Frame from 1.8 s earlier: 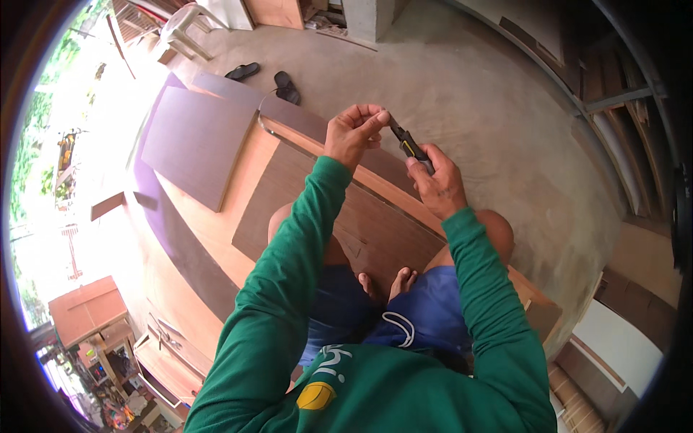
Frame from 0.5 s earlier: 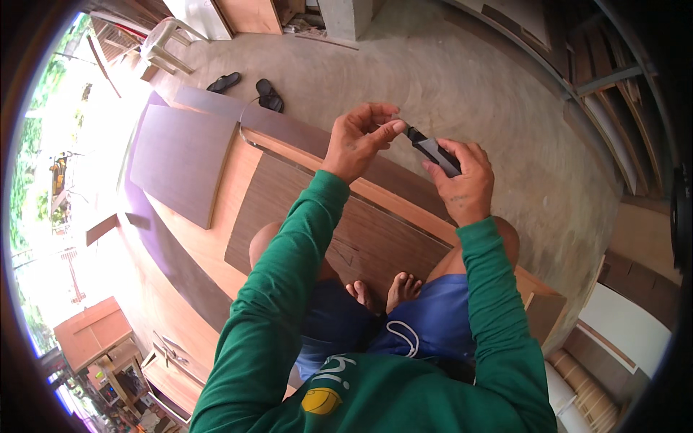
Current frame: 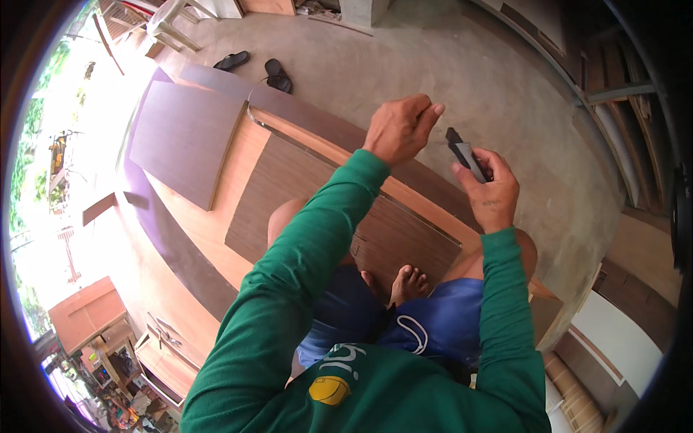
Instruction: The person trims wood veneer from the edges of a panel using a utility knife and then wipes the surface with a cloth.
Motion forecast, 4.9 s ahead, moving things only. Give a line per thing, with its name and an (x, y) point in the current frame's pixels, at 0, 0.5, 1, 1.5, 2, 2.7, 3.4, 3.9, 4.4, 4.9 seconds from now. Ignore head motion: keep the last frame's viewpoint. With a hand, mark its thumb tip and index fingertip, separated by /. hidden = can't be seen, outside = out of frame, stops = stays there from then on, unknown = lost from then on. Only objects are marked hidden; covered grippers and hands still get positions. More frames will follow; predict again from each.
black and yellow utility knife: (466, 157) (540, 158) (519, 207) (359, 149) (300, 142) (293, 140) (292, 139) (301, 144) (383, 194) (416, 216)
left hand: (439, 109)/(425, 116) (229, 110)/(228, 102) (266, 150)/(251, 156) (271, 153)/(261, 157) (271, 155)/(261, 158) unknown
right hand: (461, 165)/(475, 152) (534, 164)/(528, 166) (516, 214)/(511, 213) (358, 155)/(366, 150) (301, 147)/(310, 145) (293, 145)/(306, 143) (292, 144)/(306, 143) (303, 151)/(317, 153) (386, 201)/(399, 200) (421, 223)/(433, 220)

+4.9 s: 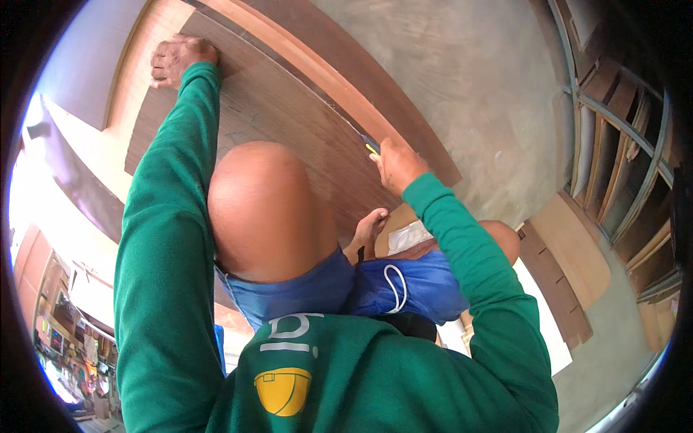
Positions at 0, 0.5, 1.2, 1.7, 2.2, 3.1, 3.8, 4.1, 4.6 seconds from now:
black and yellow utility knife: (371, 146) (410, 185) (432, 183) (229, 21) (217, 21) (350, 124) (406, 182) (427, 205) (384, 138)
left hand: (178, 34)/(156, 49) (172, 35)/(153, 51) (186, 29)/(172, 34) (189, 28)/(184, 28) (192, 30)/(186, 29) (190, 25)/(183, 24) (186, 27)/(176, 26) (185, 27)/(175, 27) (189, 24)/(182, 24)
right hand: (377, 157)/(392, 156) (413, 193)/(423, 192) (431, 192)/(444, 189) (229, 32)/(250, 30) (216, 29)/(238, 30) (353, 136)/(371, 138) (406, 189)/(418, 189) (427, 213)/(437, 213) (381, 147)/(395, 148)

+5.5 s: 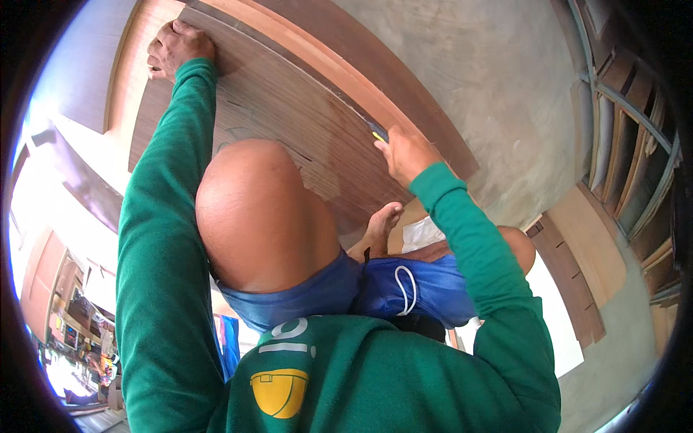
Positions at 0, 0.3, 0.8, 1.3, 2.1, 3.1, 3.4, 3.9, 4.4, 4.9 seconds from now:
black and yellow utility knife: (379, 133) (404, 155) (336, 64) (214, 11) (218, 15) (425, 176) (441, 194) (444, 179) (227, 12) (211, 10)
left hand: (178, 21)/(172, 21) (180, 20)/(173, 21) (183, 20)/(177, 23) (188, 23)/(183, 25) (185, 22)/(181, 24) (182, 17)/(173, 18) (177, 21)/(170, 21) (184, 22)/(178, 21) (187, 21)/(184, 17) (191, 20)/(185, 17)
right hand: (379, 144)/(399, 143) (407, 165)/(423, 166) (334, 75)/(352, 73) (211, 16)/(237, 15) (218, 25)/(239, 29) (425, 185)/(436, 184) (442, 202)/(452, 203) (439, 185)/(451, 181) (225, 20)/(248, 15) (210, 19)/(235, 19)

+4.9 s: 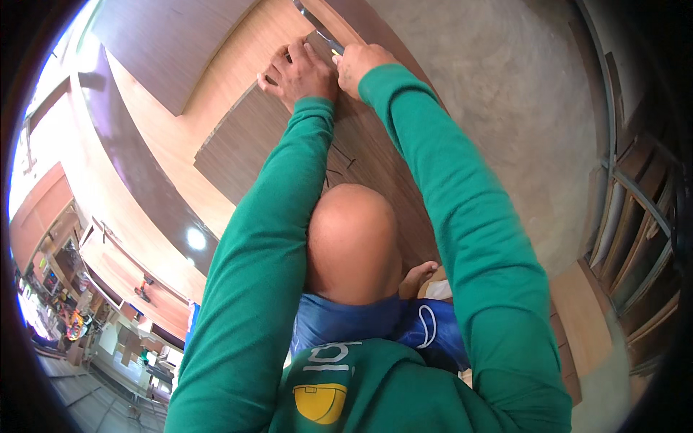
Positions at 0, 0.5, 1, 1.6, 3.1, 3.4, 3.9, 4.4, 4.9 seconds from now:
black and yellow utility knife: (337, 50) (392, 119) (454, 228) (465, 257) (481, 174) (566, 132) (397, 75) (335, 56) (344, 61)
long thin veneer strip: (372, 109) (372, 109) (372, 109) (372, 109) (379, 92) (408, 80) (364, 87) (371, 80) (378, 72)
left hand: (310, 48)/(303, 41) (307, 47)/(301, 40) (300, 42)/(292, 34) (295, 39)/(285, 29) (303, 46)/(292, 39) (301, 48)/(294, 42) (307, 51)/(302, 45) stops
right hand: (336, 60)/(354, 68) (393, 132)/(408, 139) (454, 237)/(463, 237) (465, 266)/(472, 266) (481, 180)/(486, 176) (558, 131)/(565, 134) (397, 84)/(405, 92) (337, 65)/(354, 73) (345, 71)/(360, 78)

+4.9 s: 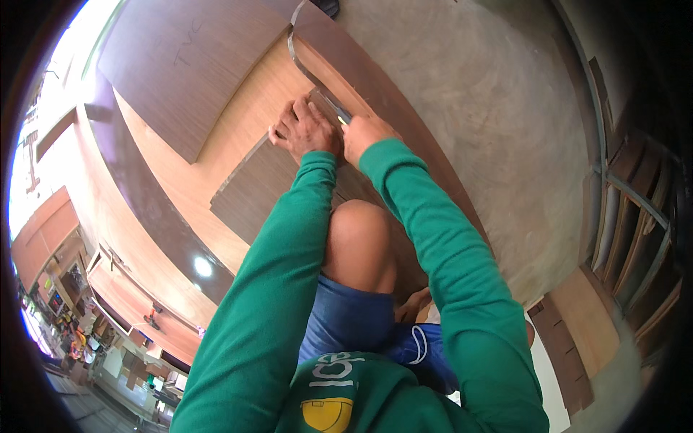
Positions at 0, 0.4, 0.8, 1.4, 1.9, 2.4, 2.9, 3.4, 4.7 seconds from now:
black and yellow utility knife: (344, 117) (430, 165) (437, 174) (458, 169) (517, 236) (514, 304) (196, 244) (117, 78) (172, 95)
long thin veneer strip: (375, 129) (380, 124) (374, 130) (376, 146) (341, 141) (341, 141) hidden hidden hidden
left hand: (313, 107)/(306, 99) (313, 108)/(307, 101) (312, 108)/(306, 99) (310, 107)/(302, 100) (318, 103)/(307, 94) (290, 190)/(232, 188) (189, 191)/(193, 200) (223, 149)/(213, 142) (259, 172)/(226, 215)
right hand: (346, 127)/(359, 131) (416, 176)/(437, 175) (425, 175)/(447, 169) (454, 181)/(471, 141) (512, 250)/(524, 228) (511, 325)/(533, 288) (207, 281)/(215, 224) (107, 107)/(132, 88) (170, 111)/(186, 95)

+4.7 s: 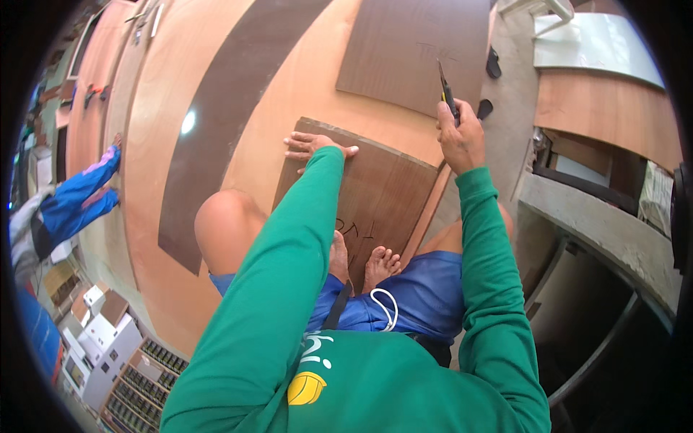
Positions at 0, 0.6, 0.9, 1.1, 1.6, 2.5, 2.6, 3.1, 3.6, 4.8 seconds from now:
black and yellow utility knife: (448, 100) (433, 147) (353, 132) (334, 125) (331, 129) (316, 124) (316, 126) (364, 142) (424, 166) (423, 153)
left hand: (352, 152)/(294, 136) (355, 155)/(293, 139) (355, 153)/(296, 140) (345, 146)/(298, 141) (336, 144)/(299, 138) (343, 147)/(298, 139) (343, 148)/(298, 140) unknown
right hand: (441, 104)/(443, 106) (429, 154)/(438, 156) (356, 137)/(367, 136) (337, 131)/(349, 128) (334, 133)/(348, 131) (318, 130)/(335, 131) (320, 131)/(336, 132) (369, 149)/(382, 146) (428, 172)/(440, 169) (423, 160)/(437, 161)

